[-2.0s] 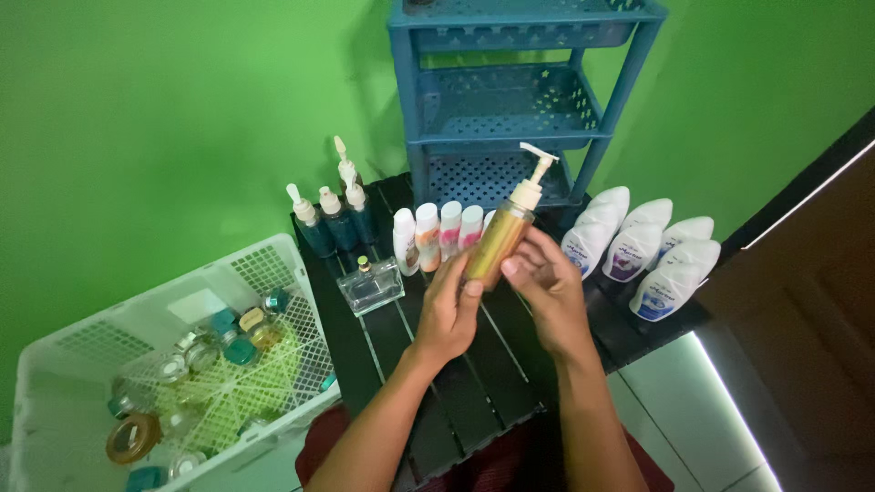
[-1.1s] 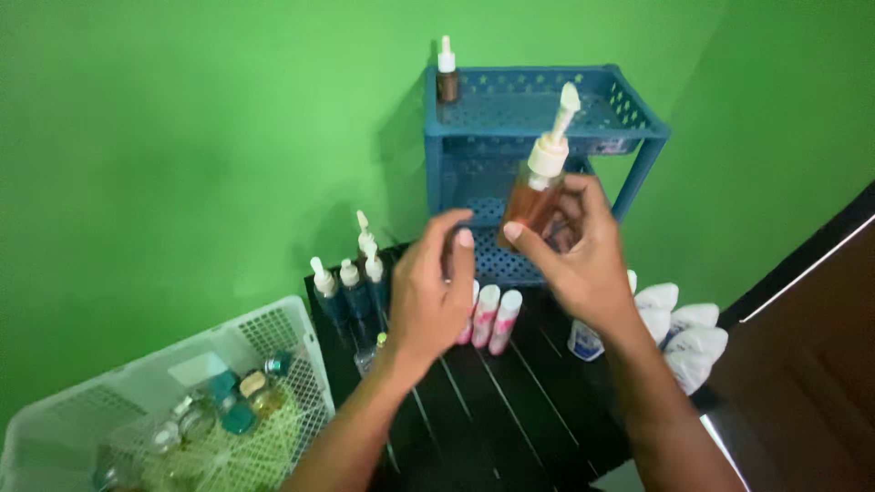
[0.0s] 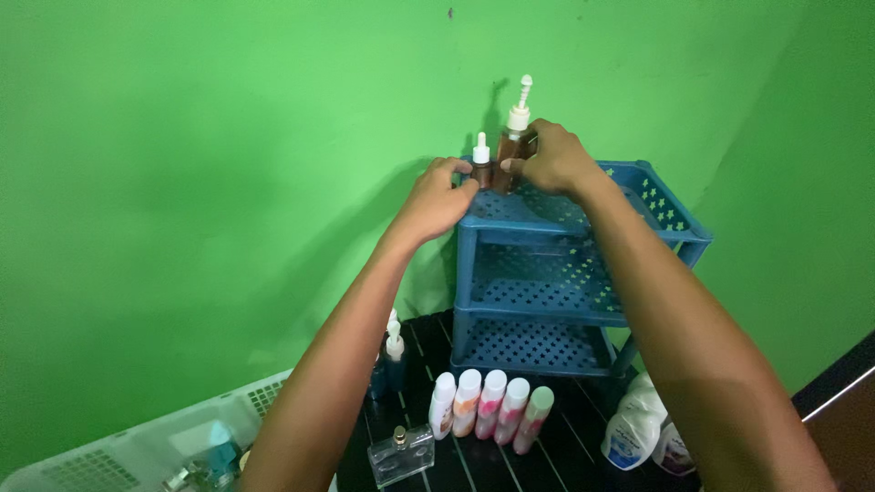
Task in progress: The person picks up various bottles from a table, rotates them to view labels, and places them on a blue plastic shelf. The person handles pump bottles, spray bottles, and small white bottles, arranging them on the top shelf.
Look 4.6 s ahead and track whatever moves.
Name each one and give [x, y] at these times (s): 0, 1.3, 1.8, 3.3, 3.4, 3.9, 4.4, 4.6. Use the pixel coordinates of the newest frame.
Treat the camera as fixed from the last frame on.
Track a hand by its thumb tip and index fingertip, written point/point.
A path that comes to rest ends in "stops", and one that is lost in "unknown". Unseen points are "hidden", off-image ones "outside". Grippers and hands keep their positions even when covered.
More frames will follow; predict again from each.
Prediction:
amber pump bottle with white pump: [513, 150] [507, 167] stops
left hand: [472, 183]/[467, 169] [453, 178]/[456, 166] [423, 272]/[414, 238] [371, 385]/[380, 341] [368, 365]/[379, 329] [391, 300]/[405, 286] [387, 300]/[397, 288] [384, 292]/[393, 282]
right hand: [507, 169]/[524, 143] [532, 177]/[551, 144] [524, 301]/[542, 265] [482, 442]/[490, 411] [475, 443]/[481, 410] [462, 439]/[465, 407] stops

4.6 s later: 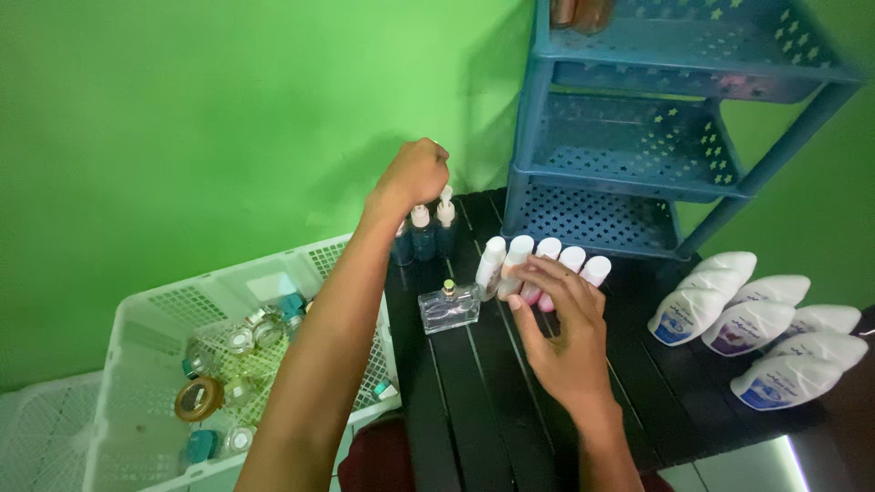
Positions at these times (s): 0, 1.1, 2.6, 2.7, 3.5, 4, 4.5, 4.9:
gold pump bottle with white pump: hidden [564, 298] [593, 293] [595, 295] [610, 308] [595, 299] [602, 304] [604, 306]
left hand: [434, 163]/[444, 156] [546, 238]/[590, 217] [593, 351]/[562, 280] [592, 355]/[565, 283] [589, 363]/[577, 302] [570, 350]/[568, 296] [576, 352]/[577, 300] [579, 355]/[581, 303]
right hand: [514, 304]/[520, 274] [544, 312]/[583, 265] [576, 323]/[607, 285] [576, 324]/[607, 291] [624, 307]/[607, 285] [587, 323]/[598, 276] [599, 318]/[599, 293] [613, 308]/[605, 290]

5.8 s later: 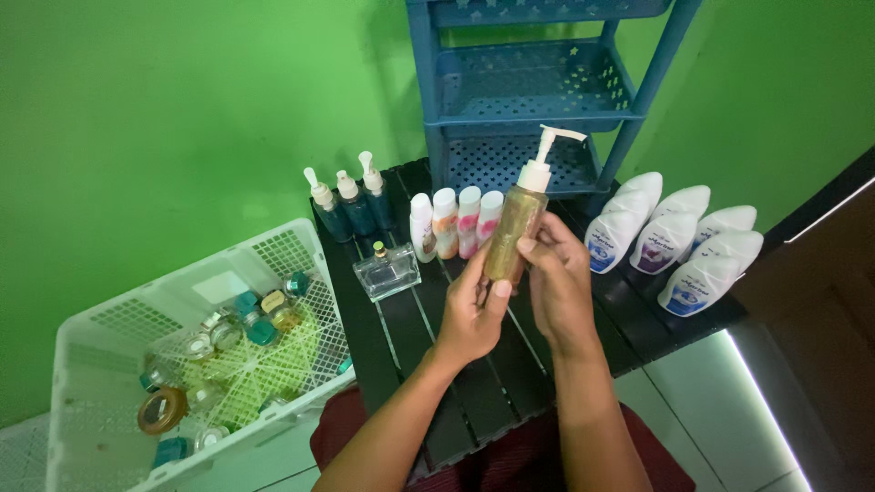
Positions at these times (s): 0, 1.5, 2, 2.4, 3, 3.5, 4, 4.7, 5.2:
gold pump bottle with white pump: [517, 227] [520, 224] [514, 218] [511, 215] [505, 213] [501, 215] [523, 215] stops
left hand: [506, 281]/[500, 238] [509, 280]/[496, 241] [500, 273]/[492, 237] [495, 270]/[487, 231] [493, 269]/[484, 232] [491, 268]/[483, 233] [496, 268]/[486, 236] stops
right hand: [526, 242]/[516, 214] [546, 221]/[512, 215] [535, 235]/[510, 203] [534, 231]/[524, 197] [527, 235]/[521, 197] [520, 239]/[521, 200] [512, 241]/[522, 206] [530, 229]/[517, 202] [528, 231]/[525, 207]

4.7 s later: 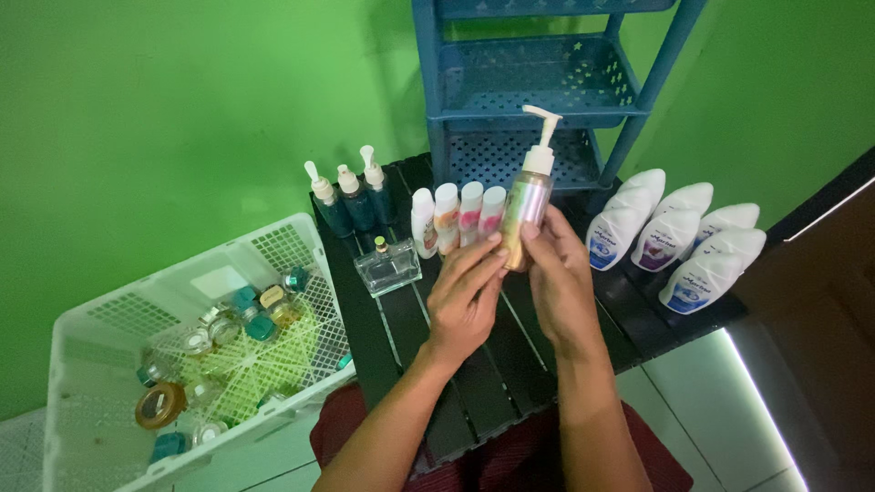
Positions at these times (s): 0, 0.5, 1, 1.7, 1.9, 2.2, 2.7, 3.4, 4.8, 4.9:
left hand: [505, 267]/[502, 249] [502, 266]/[497, 248] [506, 274]/[512, 256] [507, 272]/[491, 244] [510, 281]/[502, 246] [510, 285]/[505, 246] [500, 272]/[480, 237] [500, 268]/[498, 242] [522, 285]/[494, 235] [523, 286]/[495, 236]
right hand: [531, 223]/[518, 195] [528, 225]/[526, 201] [547, 221]/[513, 198] [555, 213]/[518, 206] [556, 211]/[512, 207] [557, 210]/[506, 209] [548, 218]/[518, 202] [538, 231]/[526, 200] [523, 247]/[522, 218] [526, 247]/[523, 218]

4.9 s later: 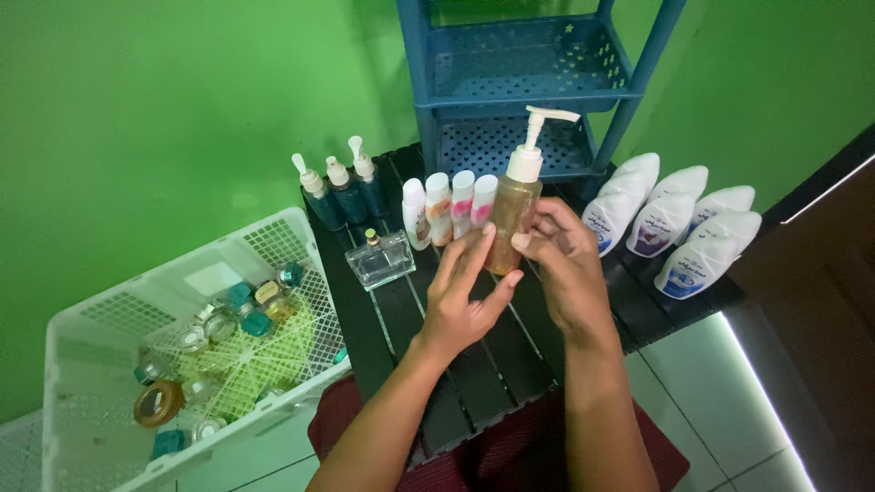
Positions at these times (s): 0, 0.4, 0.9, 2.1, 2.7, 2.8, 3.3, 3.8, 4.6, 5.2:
gold pump bottle with white pump: [511, 217] [518, 223] [511, 217] [519, 223] [513, 207] [515, 207] [504, 201] stops
left hand: [519, 277]/[490, 226] [521, 278]/[498, 230] [516, 274]/[489, 224] [520, 287]/[503, 235] [503, 269]/[489, 229] [501, 265]/[490, 228] [487, 255]/[484, 222] [485, 254]/[472, 210] [509, 266]/[487, 225] [504, 265]/[489, 231]
right hand: [520, 237]/[518, 208] [533, 230]/[532, 215] [528, 236]/[517, 211] [543, 208]/[523, 218] [538, 219]/[506, 195] [538, 221]/[510, 188] [513, 236]/[513, 185] [501, 242]/[513, 189] [515, 229]/[510, 197] [516, 228]/[509, 196]

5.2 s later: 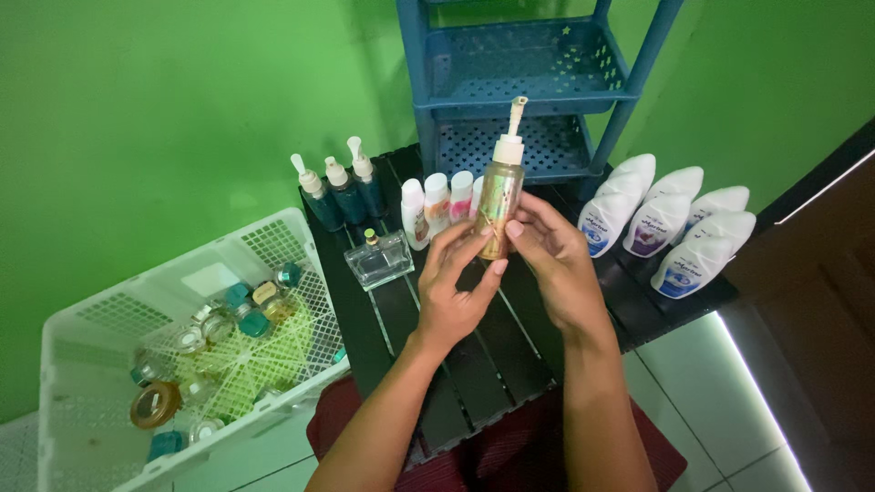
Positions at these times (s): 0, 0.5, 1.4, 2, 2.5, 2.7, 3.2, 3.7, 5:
gold pump bottle with white pump: [498, 204] [500, 204] [510, 209] [496, 203] [493, 213] [498, 216] [542, 127] outside outside
left hand: [501, 264]/[486, 230] [504, 263]/[485, 231] [503, 271]/[497, 250] [494, 259]/[467, 231] [470, 258]/[456, 227] [452, 250]/[458, 221] [432, 156]/[418, 132] outside outside
right hand: [513, 226]/[506, 195] [515, 226]/[507, 193] [523, 220]/[509, 188] [511, 229]/[507, 196] [502, 238]/[500, 206] [495, 238]/[507, 211] [549, 108]/[532, 109] outside outside

